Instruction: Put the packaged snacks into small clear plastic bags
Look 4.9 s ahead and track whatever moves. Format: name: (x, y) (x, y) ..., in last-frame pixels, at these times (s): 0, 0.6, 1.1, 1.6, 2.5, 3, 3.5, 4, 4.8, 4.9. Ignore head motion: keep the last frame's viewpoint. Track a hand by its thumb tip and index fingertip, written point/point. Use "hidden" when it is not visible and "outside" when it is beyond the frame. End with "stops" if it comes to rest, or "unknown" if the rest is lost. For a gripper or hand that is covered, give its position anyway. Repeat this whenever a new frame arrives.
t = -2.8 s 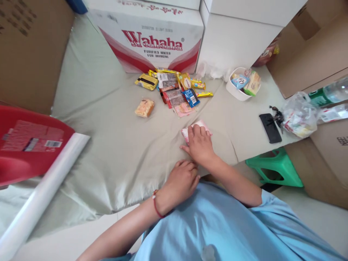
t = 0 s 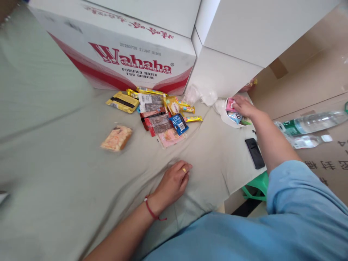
clear plastic bag: (220, 107) (219, 106) (198, 158) (197, 159) (193, 160) (194, 163) (187, 154) (188, 157) (185, 176) (186, 178)
left hand: (187, 173)/(194, 170) (187, 172)/(193, 169) (192, 168)/(189, 162) (190, 169)/(187, 170) (185, 169)/(182, 170) (184, 170)/(182, 173) (183, 164)/(176, 166) (189, 169)/(182, 159) (179, 166)/(175, 166) (180, 167)/(176, 165)
right hand: (232, 104)/(230, 99) (219, 109)/(219, 110) (203, 163)/(200, 160) (207, 116)/(207, 113) (207, 116)/(211, 109) (208, 112)/(211, 115) (200, 117)/(204, 110) (189, 160)/(191, 156) (201, 176)/(198, 169) (189, 177)/(189, 173)

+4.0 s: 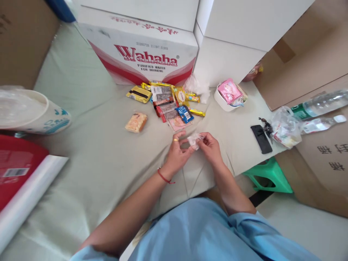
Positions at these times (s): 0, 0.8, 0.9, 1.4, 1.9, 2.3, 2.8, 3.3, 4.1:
clear plastic bag: (194, 140) (192, 155) (193, 157) (206, 141) (207, 143) (193, 143) (211, 143) (210, 143) (190, 168)
left hand: (195, 146)/(189, 139) (186, 143)/(183, 143) (187, 143)/(184, 142) (189, 139)/(190, 142) (193, 142)/(190, 145) (192, 143)/(191, 145) (184, 138)/(178, 140) (192, 146)/(182, 147) (158, 155)/(150, 156)
right hand: (195, 139)/(197, 138) (205, 151)/(203, 148) (195, 152)/(195, 151) (215, 139)/(215, 137) (218, 139)/(218, 138) (199, 147)/(201, 144) (237, 150)/(238, 150) (196, 152)/(195, 151) (208, 136)/(211, 138)

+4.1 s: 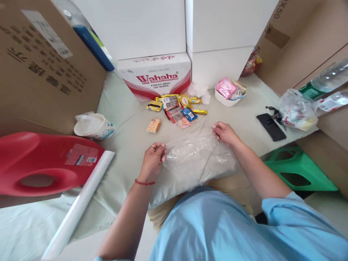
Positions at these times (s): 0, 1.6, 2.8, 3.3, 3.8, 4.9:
clear plastic bag: (196, 156) (319, 181) (194, 145) (202, 148) (202, 151) (193, 148)
left hand: (168, 145)/(164, 147) (159, 145)/(160, 144) (195, 143)/(191, 141) (187, 147)/(187, 147) (194, 148)/(193, 153) (192, 151)/(188, 154)
right hand: (209, 128)/(213, 130) (303, 158)/(311, 160) (203, 143)/(202, 144) (213, 138)/(215, 140) (211, 139)/(212, 142) (199, 145)/(200, 147)

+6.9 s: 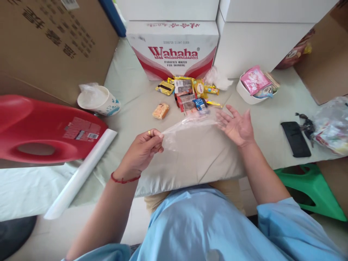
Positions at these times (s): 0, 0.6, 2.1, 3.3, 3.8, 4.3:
clear plastic bag: (190, 130) (195, 132) (191, 153) (192, 153) (195, 148) (194, 151)
left hand: (167, 136)/(160, 142) (171, 142)/(173, 129) (171, 179)/(181, 175) (164, 175)/(166, 169) (148, 162)/(146, 158) (192, 146)/(194, 137)
right hand: (234, 111)/(226, 109) (213, 133)/(215, 136) (197, 133)/(199, 133) (210, 173)/(203, 172) (164, 174)/(158, 164) unknown

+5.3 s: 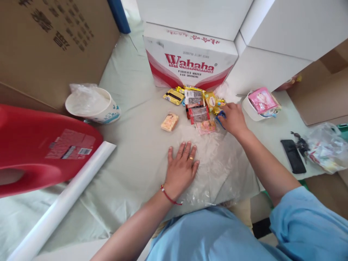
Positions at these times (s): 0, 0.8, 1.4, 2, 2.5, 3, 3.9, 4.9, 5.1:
red-edged brown snack packet: (199, 115) (204, 135) (209, 155) (209, 153) (209, 153) (209, 153) hidden hidden hidden
small brown snack packet: hidden hidden (208, 148) (241, 128) hidden hidden (239, 131) stops
white-edged dark snack packet: (194, 98) (194, 98) (194, 98) (194, 98) (192, 102) (212, 123) (208, 157) (202, 162) (201, 163)
left hand: (197, 161)/(197, 147) (197, 161)/(196, 148) (195, 159)/(196, 147) (196, 161)/(195, 146) (196, 160)/(195, 146) (196, 160)/(194, 146) (195, 161)/(195, 146) (191, 160)/(190, 146) (188, 162)/(187, 148)

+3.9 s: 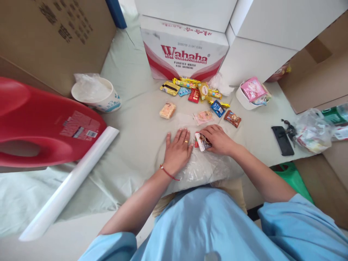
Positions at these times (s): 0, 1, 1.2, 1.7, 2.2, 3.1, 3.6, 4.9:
clear plastic bag: (204, 155) (204, 155) (204, 155) (204, 155) (205, 150) (201, 148) (202, 145) (199, 139)
white-edged dark snack packet: (204, 141) (198, 146) (198, 147) (206, 146) (206, 146) (202, 149) (203, 147) (203, 143)
left hand: (192, 144)/(191, 132) (188, 143)/(187, 132) (186, 146)/(184, 134) (186, 174)/(190, 158) (182, 158)/(182, 158) (183, 141)/(180, 144) (185, 135)/(182, 136) (199, 148)/(201, 144)
right hand: (204, 147)/(197, 134) (197, 154)/(193, 137) (198, 153)/(193, 138) (215, 168)/(211, 152) (227, 166)/(222, 168) (206, 142)/(203, 143) (215, 140)/(213, 140) (196, 123)/(194, 120)

